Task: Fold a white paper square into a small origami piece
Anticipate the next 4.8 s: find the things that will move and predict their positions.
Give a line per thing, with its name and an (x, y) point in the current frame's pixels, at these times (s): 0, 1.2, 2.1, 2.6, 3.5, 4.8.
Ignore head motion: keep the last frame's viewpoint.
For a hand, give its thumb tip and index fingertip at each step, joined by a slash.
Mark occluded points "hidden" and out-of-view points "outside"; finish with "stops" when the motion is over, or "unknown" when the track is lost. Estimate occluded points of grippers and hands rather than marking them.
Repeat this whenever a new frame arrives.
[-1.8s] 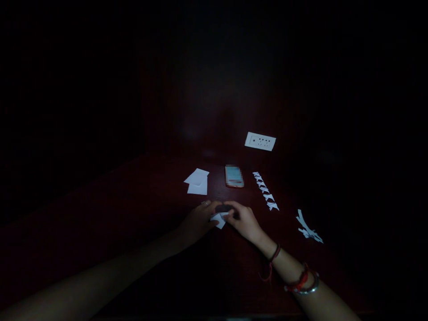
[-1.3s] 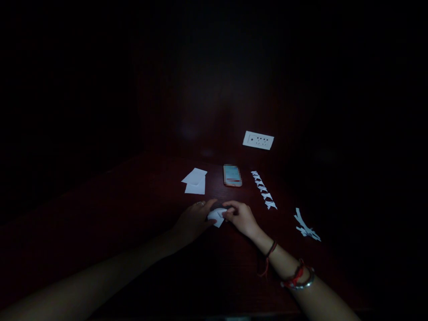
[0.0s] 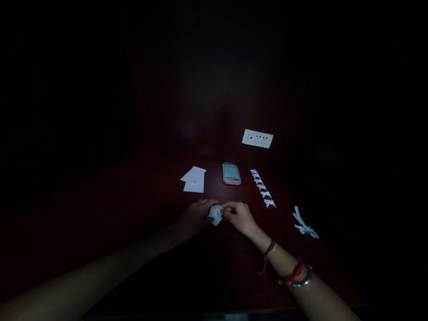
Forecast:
small folded white paper: (216, 214) (216, 216) (218, 208) (218, 203) (219, 200) (220, 206)
left hand: (211, 218)/(219, 204) (212, 216)/(214, 214) (217, 210)/(218, 209) (214, 208)/(216, 206) (217, 204)/(219, 201) (217, 204)/(218, 205)
right hand: (225, 211)/(219, 211) (224, 214)/(219, 213) (225, 208)/(221, 209) (226, 204)/(224, 202) (226, 205)/(222, 196) (224, 206)/(220, 206)

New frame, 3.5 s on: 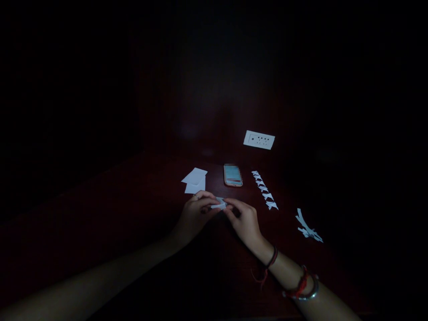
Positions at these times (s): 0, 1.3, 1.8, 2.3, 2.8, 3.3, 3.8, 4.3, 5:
small folded white paper: (220, 204) (221, 210) (221, 213) (223, 213) (220, 220) stops
left hand: (219, 207)/(221, 205) (218, 207)/(219, 209) (220, 209)/(222, 202) (221, 213)/(223, 203) (220, 219)/(224, 204) (219, 216)/(223, 201) (220, 215)/(224, 199) (220, 213)/(224, 198) (221, 212)/(224, 198)
right hand: (228, 209)/(223, 200) (225, 210)/(221, 209) (228, 209)/(225, 214) (229, 211)/(224, 210) (224, 216)/(220, 215) (226, 214)/(224, 214) (225, 216)/(226, 218) (224, 215)/(222, 216) (226, 213)/(222, 215)

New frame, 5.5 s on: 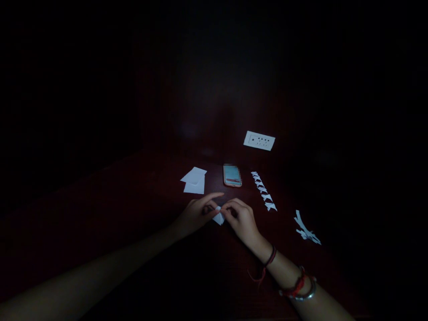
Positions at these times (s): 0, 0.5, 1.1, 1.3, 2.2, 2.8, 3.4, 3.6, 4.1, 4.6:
left hand: (220, 210)/(224, 195) (219, 209)/(221, 208) (218, 208)/(219, 209) (216, 207)/(217, 208) (219, 209)/(221, 208) (220, 210)/(221, 213) (216, 206)/(215, 211) (213, 206)/(213, 209) (217, 211)/(218, 209) (218, 215)/(218, 217)
right hand: (225, 211)/(222, 212) (227, 211)/(222, 213) (227, 212)/(221, 211) (228, 210)/(222, 209) (227, 210)/(224, 206) (227, 212)/(226, 209) (227, 211)/(226, 199) (229, 211)/(228, 199) (222, 219)/(225, 197) (226, 220)/(224, 198)

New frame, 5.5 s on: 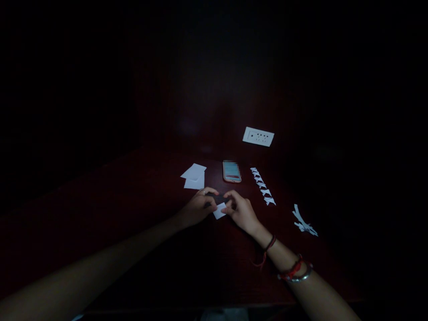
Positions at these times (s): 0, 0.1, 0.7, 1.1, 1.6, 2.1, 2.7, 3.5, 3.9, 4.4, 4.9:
left hand: (217, 206)/(216, 211) (217, 207)/(216, 212) (213, 215)/(221, 213) (213, 222)/(217, 223) (211, 223)/(222, 218) (203, 225)/(219, 218) (206, 221)/(221, 217) (201, 218)/(221, 216) (198, 218)/(221, 218) (202, 217)/(222, 219) (206, 219)/(224, 217)
right hand: (224, 210)/(224, 198) (224, 210)/(223, 197) (223, 217)/(219, 213) (226, 212)/(221, 211) (223, 224)/(218, 215) (226, 214)/(222, 216) (228, 215)/(227, 216) (229, 211)/(226, 211) (230, 220)/(224, 220) (233, 210)/(226, 209) (227, 213)/(223, 209)

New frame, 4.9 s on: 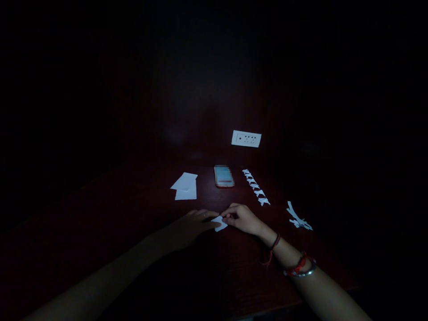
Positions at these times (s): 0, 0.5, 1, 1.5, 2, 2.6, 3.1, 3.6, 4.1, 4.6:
right hand: (225, 220)/(220, 217) (223, 222)/(222, 218) (225, 225)/(220, 229) (225, 225)/(219, 228) (229, 230)/(219, 233) (231, 233)/(221, 236) (229, 228)/(221, 230) (228, 230)/(221, 226) (227, 227)/(225, 228) (227, 226)/(226, 227)

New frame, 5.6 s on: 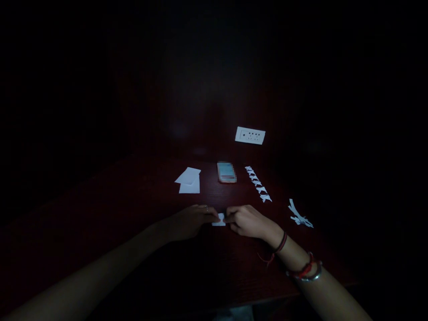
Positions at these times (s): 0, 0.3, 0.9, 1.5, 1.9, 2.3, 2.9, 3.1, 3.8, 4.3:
left hand: (202, 222)/(224, 223) (203, 222)/(223, 223) (208, 227)/(225, 220) (206, 230)/(226, 224) (206, 228)/(225, 224) (202, 235)/(224, 221) (205, 229)/(224, 223) (205, 227)/(224, 219) (207, 227)/(225, 221) (204, 229)/(223, 221)

